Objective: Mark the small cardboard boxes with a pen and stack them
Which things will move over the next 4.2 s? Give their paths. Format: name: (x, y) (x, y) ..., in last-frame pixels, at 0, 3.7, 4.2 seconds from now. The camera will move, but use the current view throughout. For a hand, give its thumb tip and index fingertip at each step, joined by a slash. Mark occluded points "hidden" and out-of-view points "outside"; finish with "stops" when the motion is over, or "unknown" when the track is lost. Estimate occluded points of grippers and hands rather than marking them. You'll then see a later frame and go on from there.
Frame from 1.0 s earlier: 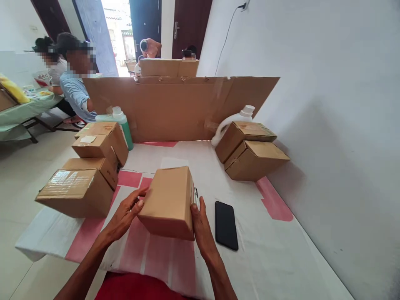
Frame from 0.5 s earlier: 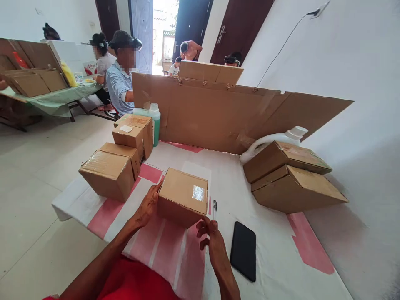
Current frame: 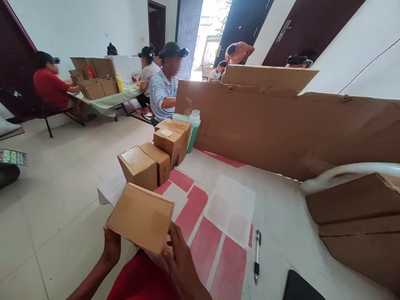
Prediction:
plain cardboard box: (141, 218) (128, 192) (128, 192)
small cardboard box with torn corner: (366, 254) (231, 213) (222, 208)
left hand: (101, 227)/(119, 210) (204, 190)/(211, 190) (196, 201)/(190, 186)
right hand: (164, 253)/(163, 221) (236, 243)/(232, 229) (242, 240)/(226, 230)

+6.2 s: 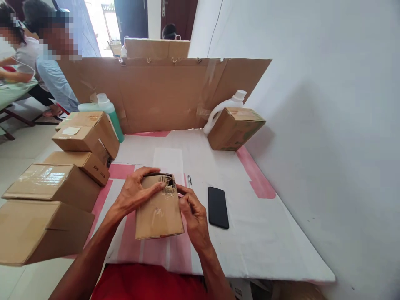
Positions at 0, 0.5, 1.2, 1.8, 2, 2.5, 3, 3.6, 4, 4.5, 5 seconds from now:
small cardboard box with torn corner: (159, 207) (157, 207) (157, 206) (155, 206) (155, 207) (155, 207) (156, 207) (144, 213) stops
pen: (189, 181) (191, 187) (182, 171) (197, 180) (192, 178) stops
black smartphone: (218, 207) (218, 207) (218, 207) (218, 207) (216, 200) (213, 202) (205, 191) (168, 195) (171, 196) (170, 195) (173, 199)
left hand: (163, 182)/(159, 171) (164, 185)/(160, 176) (164, 189)/(158, 176) (165, 187)/(158, 176) (165, 186)/(158, 175) (164, 187)/(157, 176) (164, 187)/(158, 176) (156, 186)/(159, 176) stops
right hand: (186, 196)/(180, 207) (188, 194)/(196, 201) (175, 178)/(177, 185) (187, 187)/(191, 187) (202, 195)/(212, 197) (208, 204)/(214, 206) (213, 190)/(195, 184) (181, 186)/(155, 184) (181, 187)/(162, 186) (181, 186)/(160, 184) (183, 187)/(160, 189)

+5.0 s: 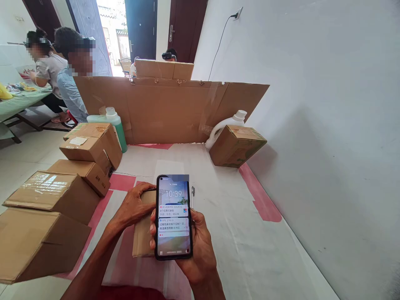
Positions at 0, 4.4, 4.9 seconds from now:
small cardboard box with torn corner: (143, 229) (120, 158) (120, 158)
black smartphone: (174, 217) (221, 226) (221, 226)
left hand: (158, 200)/(160, 190) (174, 184)/(161, 170) unknown
right hand: (185, 206)/(162, 206) (239, 162)/(238, 160) (265, 150)/(249, 150)

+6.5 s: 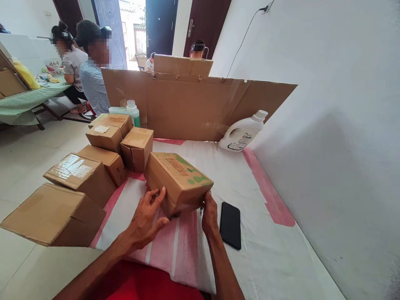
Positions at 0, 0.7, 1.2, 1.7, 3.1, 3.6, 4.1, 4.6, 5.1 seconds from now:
cardboard box with green print: (178, 184) (180, 183) (174, 180) (171, 178) hidden (198, 189) (196, 188) (204, 195) (209, 201)
pen: (205, 197) (205, 197) (205, 197) (205, 197) (203, 188) (242, 205) (218, 190) (209, 184) (213, 194)
left hand: (168, 218)/(164, 188) (174, 190)/(171, 161) (150, 185)/(150, 164) (154, 161)/(151, 153) unknown
right hand: (208, 191)/(196, 185) (215, 175)/(194, 173) unknown

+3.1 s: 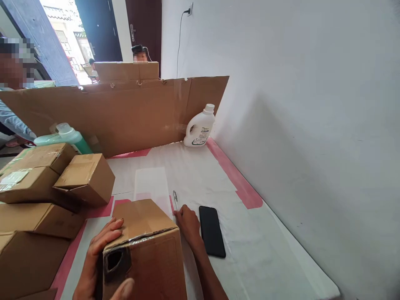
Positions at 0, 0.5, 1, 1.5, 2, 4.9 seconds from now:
cardboard box with green print: hidden (142, 263) (138, 263) (139, 272) (140, 276) hidden
pen: (176, 203) (160, 283) (175, 213) (179, 197) (189, 215) (189, 215)
right hand: (178, 210)/(180, 216) (173, 264)/(161, 265) unknown

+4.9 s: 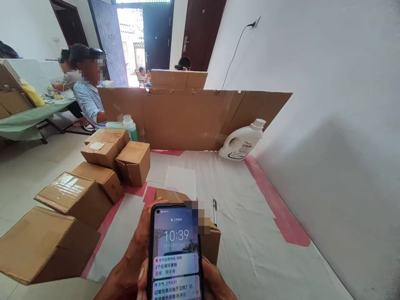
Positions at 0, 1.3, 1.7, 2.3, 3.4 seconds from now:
cardboard box with green print: hidden (185, 245) (161, 207) (165, 217) (250, 178)
black smartphone: hidden (251, 266) (243, 254) stops

